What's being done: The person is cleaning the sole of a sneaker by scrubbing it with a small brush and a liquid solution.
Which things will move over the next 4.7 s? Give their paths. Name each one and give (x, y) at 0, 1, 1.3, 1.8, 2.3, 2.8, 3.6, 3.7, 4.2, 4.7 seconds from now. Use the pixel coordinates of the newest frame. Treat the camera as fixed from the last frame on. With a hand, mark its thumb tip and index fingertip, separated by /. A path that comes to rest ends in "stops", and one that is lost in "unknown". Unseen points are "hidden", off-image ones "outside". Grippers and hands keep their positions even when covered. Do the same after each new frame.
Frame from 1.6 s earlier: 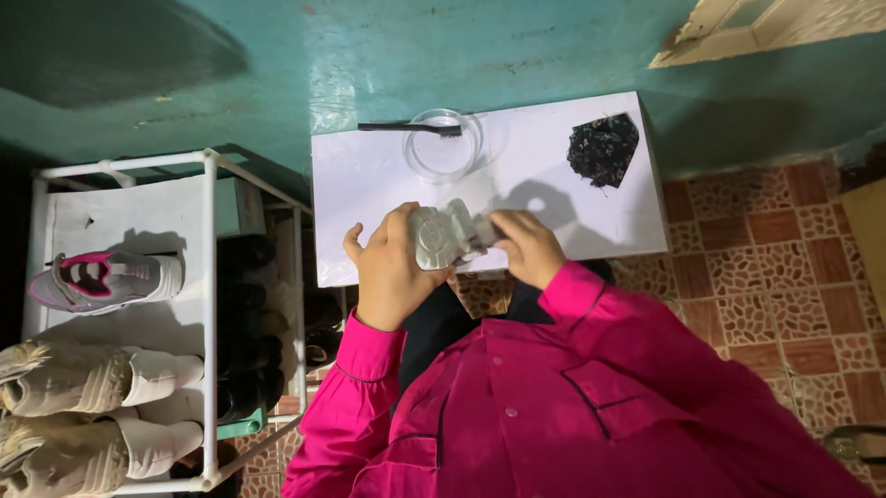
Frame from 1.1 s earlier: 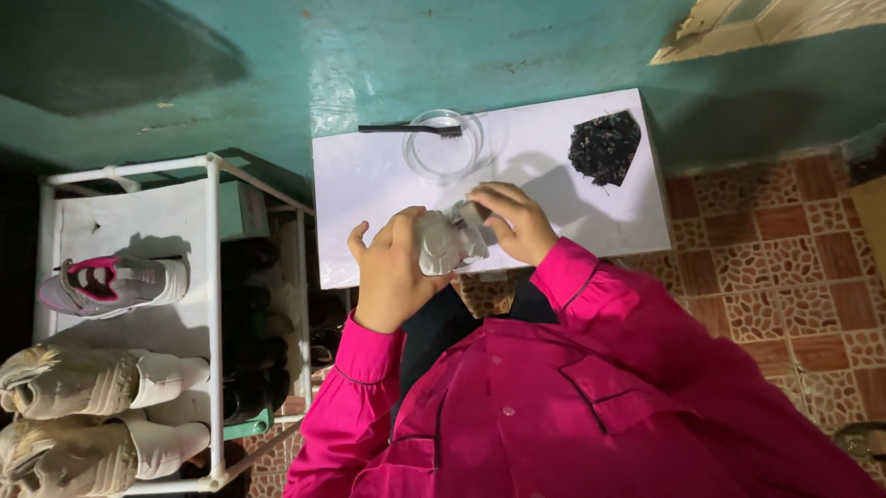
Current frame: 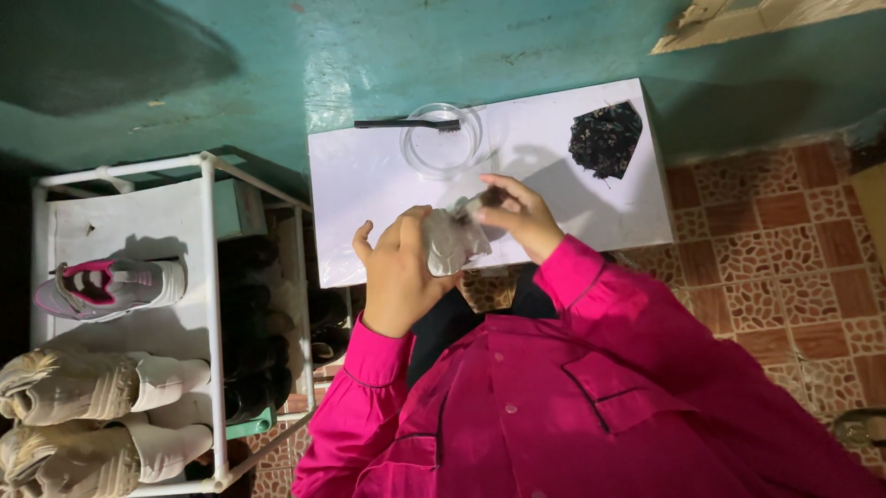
small brown-handled brush: (480, 203) (474, 199) (476, 206) (480, 226) (497, 227) (502, 227) (484, 190) (484, 193) (492, 210) (493, 218)
right hand: (475, 216)/(484, 178) (467, 219)/(481, 165) (468, 225)/(485, 178) (481, 242)/(493, 198) (491, 238)/(503, 205) (499, 239)/(509, 207) (479, 199)/(497, 169) (477, 204)/(494, 171) (488, 220)/(499, 186) (488, 230)/(493, 190)

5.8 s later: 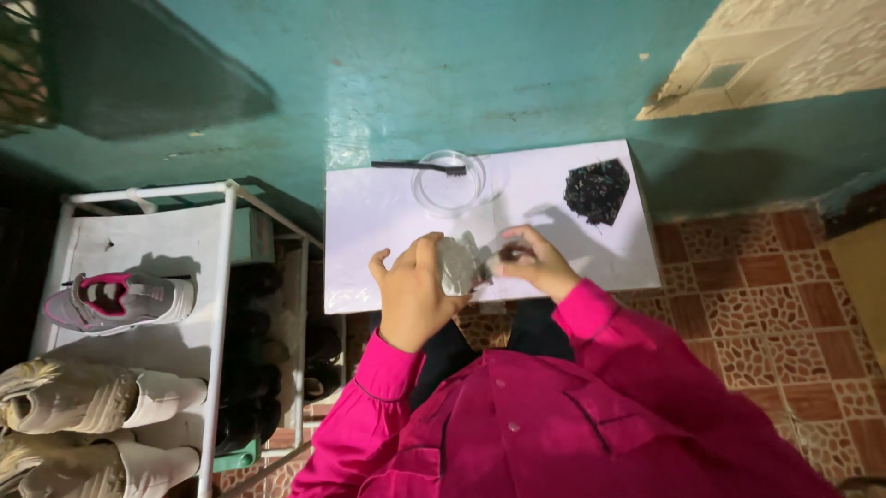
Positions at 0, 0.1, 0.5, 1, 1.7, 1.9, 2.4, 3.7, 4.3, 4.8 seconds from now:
small brown-handled brush: (503, 256) (491, 269) (504, 261) (494, 268) (488, 227) (489, 235) (493, 251) (496, 253) (483, 224) (496, 246)
right hand: (496, 266)/(503, 232) (497, 281)/(501, 234) (499, 269)/(508, 236) (500, 279)/(508, 240) (481, 231)/(502, 208) (481, 244)/(498, 211) (488, 259)/(499, 225) (489, 260)/(504, 235) (479, 230)/(500, 210) (490, 256)/(506, 230)

